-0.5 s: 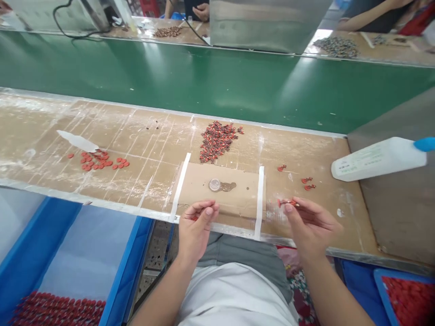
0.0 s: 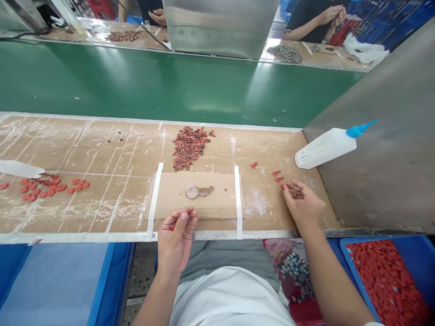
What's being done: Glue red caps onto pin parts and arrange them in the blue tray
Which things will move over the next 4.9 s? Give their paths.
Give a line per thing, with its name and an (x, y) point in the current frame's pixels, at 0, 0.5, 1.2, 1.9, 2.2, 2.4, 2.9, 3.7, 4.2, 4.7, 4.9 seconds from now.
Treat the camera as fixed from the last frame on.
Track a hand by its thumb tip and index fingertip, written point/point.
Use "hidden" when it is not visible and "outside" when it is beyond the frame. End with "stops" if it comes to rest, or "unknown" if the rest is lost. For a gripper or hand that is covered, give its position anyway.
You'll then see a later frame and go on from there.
red round cap: hidden (182, 229) (198, 228) (211, 217) (211, 217) (206, 215) (182, 212) (177, 214) stops
red and black pin part: hidden hidden hidden hidden hidden hidden hidden (213, 155) (212, 156) (208, 170) (210, 173)
left hand: (186, 213)/(186, 211) (178, 208)/(193, 202) (188, 204)/(210, 199) (207, 218)/(213, 208) (214, 225)/(211, 213) (208, 221)/(205, 210) (182, 218)/(180, 208) (176, 218)/(175, 209) stops

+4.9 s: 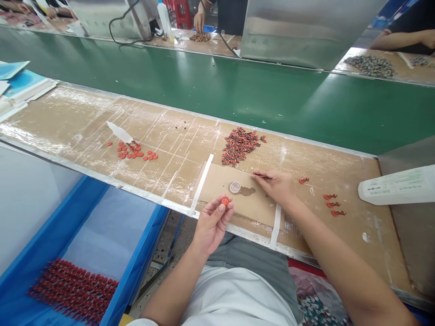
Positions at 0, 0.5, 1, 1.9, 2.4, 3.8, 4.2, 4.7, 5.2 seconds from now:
red round cap: (225, 201) (225, 202) (225, 201) (227, 198) (235, 202) (236, 204) (238, 203) (245, 205) (250, 205)
red and black pin part: (257, 175) (243, 183) (240, 183) (246, 182) (244, 200) (244, 203) (246, 203) (254, 207) (258, 205)
left hand: (224, 205)/(222, 197) (224, 206)/(223, 198) (224, 205)/(224, 197) (226, 201)/(226, 195) (233, 204)/(233, 197) (236, 208)/(234, 200) (238, 207)/(235, 204) (246, 210)/(244, 207) (250, 213)/(248, 210)
right hand: (255, 176)/(253, 173) (243, 183)/(241, 180) (241, 185)/(237, 181) (247, 186)/(249, 180) (246, 209)/(249, 201) (243, 211)/(245, 204) (245, 210)/(249, 202) (248, 209)/(254, 206) (254, 209)/(261, 206)

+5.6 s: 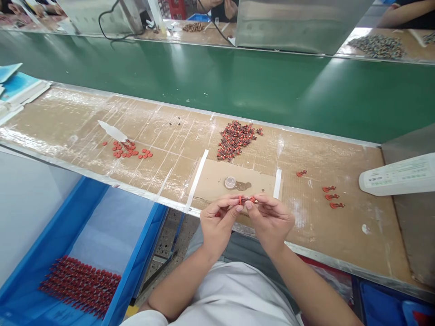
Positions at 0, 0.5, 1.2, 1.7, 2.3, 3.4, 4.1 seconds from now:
red round cap: (241, 200) (246, 204) (345, 219) (339, 215) stops
red and black pin part: (249, 199) (255, 201) (354, 221) (346, 214) stops
red round cap: hidden hidden hidden (237, 212) hidden (208, 196) (209, 193)
red and black pin part: hidden hidden hidden hidden hidden (260, 134) (256, 157)
left hand: (241, 208)/(239, 204) (247, 212)/(246, 208) (243, 202)/(246, 199) (234, 193)/(252, 193) (236, 195)/(260, 198) (206, 199)/(206, 193) (207, 197)/(207, 191)
right hand: (247, 205)/(252, 199) (250, 205)/(257, 200) (352, 221)/(367, 221) (345, 222)/(361, 218) (243, 226)/(242, 216) (259, 132)/(261, 131) (257, 158)/(252, 159)

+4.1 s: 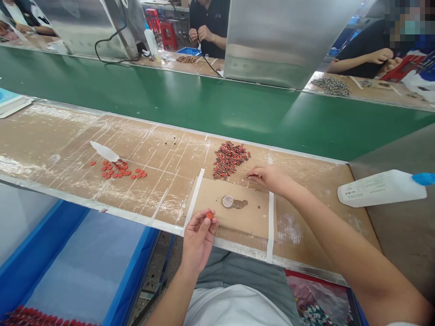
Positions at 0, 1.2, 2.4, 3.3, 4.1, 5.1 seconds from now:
red round cap: (209, 215) (214, 217) (217, 215) (225, 221) (224, 222) (238, 224)
red and black pin part: (250, 176) (235, 197) (237, 199) (233, 219) (232, 221) (247, 223)
left hand: (208, 219)/(207, 212) (214, 221)/(212, 213) (216, 220)/(215, 212) (223, 225)/(222, 215) (225, 227)/(222, 218) (241, 232)/(237, 226)
right hand: (251, 177)/(247, 177) (238, 199)/(236, 194) (238, 204)/(240, 198) (235, 227)/(237, 220) (233, 228)/(233, 222) (244, 228)/(250, 222)

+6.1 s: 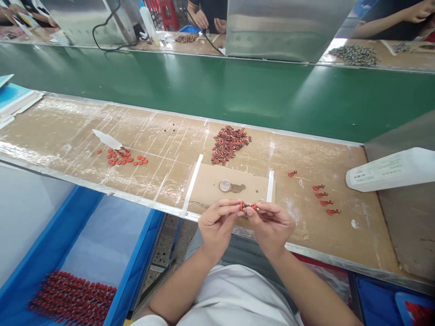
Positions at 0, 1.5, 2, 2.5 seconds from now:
red round cap: (241, 206) (339, 223) (335, 212) hidden
red and black pin part: (251, 206) (346, 224) (342, 213) hidden
left hand: (241, 213)/(241, 209) (293, 266)/(311, 247) unknown
right hand: (247, 210)/(255, 207) (343, 225)/(356, 222) (334, 214)/(346, 210) (326, 200)/(332, 195)

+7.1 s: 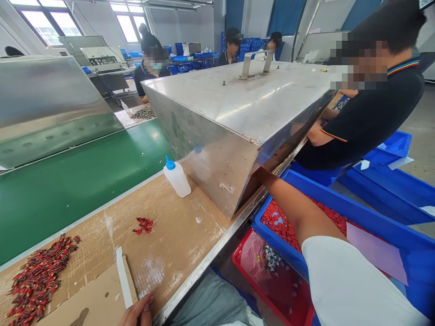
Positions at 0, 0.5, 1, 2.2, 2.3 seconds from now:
handful of red caps: hidden hidden (269, 172) outside outside

